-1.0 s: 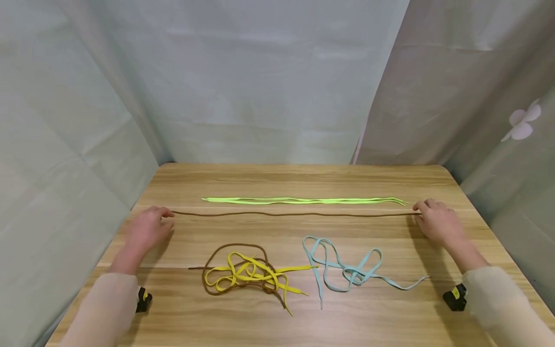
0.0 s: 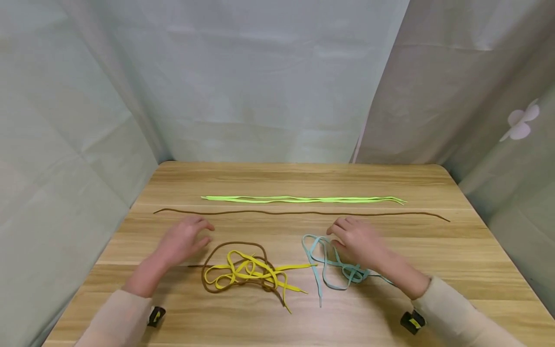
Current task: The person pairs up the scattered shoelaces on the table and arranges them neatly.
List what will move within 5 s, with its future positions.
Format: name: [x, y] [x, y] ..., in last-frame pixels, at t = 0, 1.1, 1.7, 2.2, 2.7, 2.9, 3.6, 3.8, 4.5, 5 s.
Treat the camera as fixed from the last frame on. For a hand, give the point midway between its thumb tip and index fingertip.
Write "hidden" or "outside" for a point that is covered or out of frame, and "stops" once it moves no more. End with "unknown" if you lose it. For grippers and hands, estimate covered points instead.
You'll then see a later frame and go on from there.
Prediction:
brown shoelace: [263, 254] [263, 254] [263, 255] [263, 258] [262, 257] [261, 253] [260, 244] [262, 241] [271, 237] [276, 234]
left hand: [202, 236] [223, 246] [226, 250] [241, 259] [246, 266] [242, 261] [228, 252] [225, 249] [215, 247] [211, 246]
right hand: [321, 240] [262, 290] [259, 284] [275, 255] [283, 245] [293, 240] [330, 227] [341, 224] [380, 218] [404, 217]

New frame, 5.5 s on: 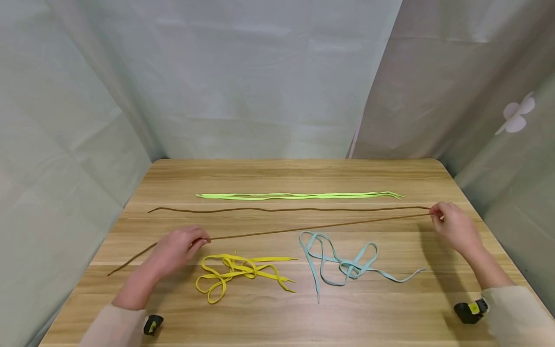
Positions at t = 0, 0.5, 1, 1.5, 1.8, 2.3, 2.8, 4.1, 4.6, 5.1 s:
brown shoelace: [276, 231] [286, 228] [300, 226] [302, 227] [299, 222] [298, 218] stops
left hand: [198, 242] [180, 237] [160, 232] [139, 228] [136, 221] [135, 217] [136, 216] [139, 216] [142, 215] [170, 218]
right hand: [426, 217] [440, 220] [450, 222] [451, 223] [445, 221] [440, 219] [439, 215] [434, 214] [434, 216] [419, 229]

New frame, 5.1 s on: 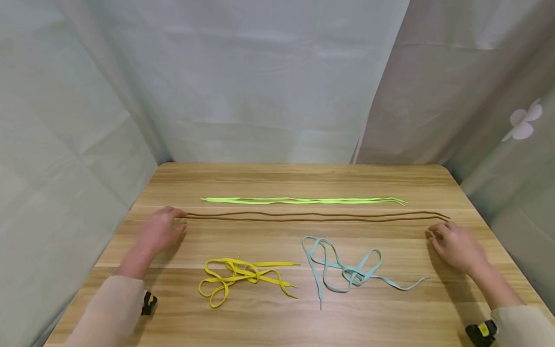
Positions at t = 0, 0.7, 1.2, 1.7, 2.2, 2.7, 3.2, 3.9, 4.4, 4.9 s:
light blue shoelace: [353, 270] [353, 270] [354, 270] [353, 270] [354, 271] [355, 270] [356, 269] [362, 264] [359, 256] [345, 252]
left hand: [175, 221] [223, 232] [244, 241] [260, 246] [285, 251] [320, 256] [341, 269] [342, 267] [327, 263] [303, 260]
right hand: [423, 236] [393, 262] [386, 285] [388, 281] [386, 266] [389, 256] [389, 252] [389, 249] [402, 247] [412, 244]

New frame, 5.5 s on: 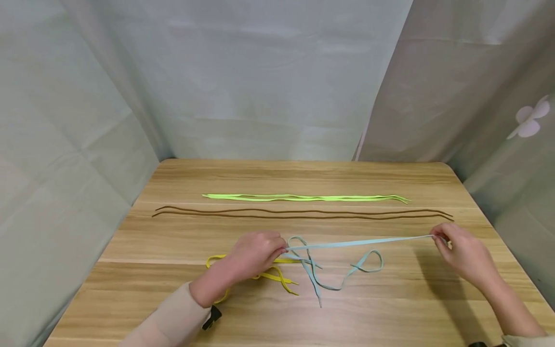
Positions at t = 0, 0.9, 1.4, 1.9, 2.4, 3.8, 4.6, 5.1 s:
light blue shoelace: [336, 245] [320, 234] [315, 233] [310, 233] [307, 230] stops
left hand: [276, 253] [216, 235] [189, 230] [180, 230] [183, 226] [188, 226] [188, 228] [208, 231]
right hand: [427, 240] [432, 240] [428, 239] [424, 236] [417, 233] [404, 228] [403, 232] [385, 240]

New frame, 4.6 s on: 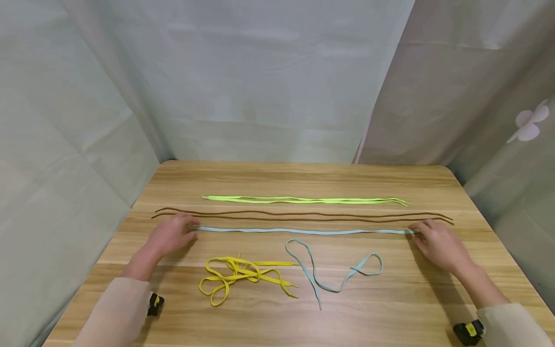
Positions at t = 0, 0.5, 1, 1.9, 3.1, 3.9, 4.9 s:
light blue shoelace: [315, 279] [315, 279] [315, 279] [315, 279] [317, 280] [330, 286] [317, 251]
left hand: [188, 230] [208, 233] [230, 240] [261, 259] [299, 271] [292, 254] [231, 228]
right hand: [403, 235] [385, 242] [369, 257] [358, 274] [359, 249] [370, 240] [402, 234]

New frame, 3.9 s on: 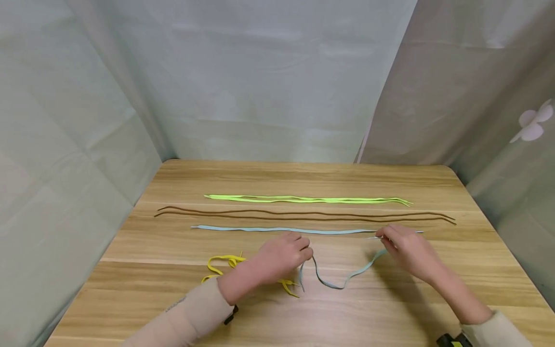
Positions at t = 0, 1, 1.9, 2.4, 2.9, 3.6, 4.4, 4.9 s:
light blue shoelace: [331, 285] [319, 250] [308, 235] stops
left hand: [294, 253] [232, 227] [203, 230] [193, 232] [183, 233] [181, 231] [185, 230] [182, 224]
right hand: [372, 240] [403, 234] [409, 238] [410, 237] [411, 238] [406, 236] [405, 235] [395, 231]

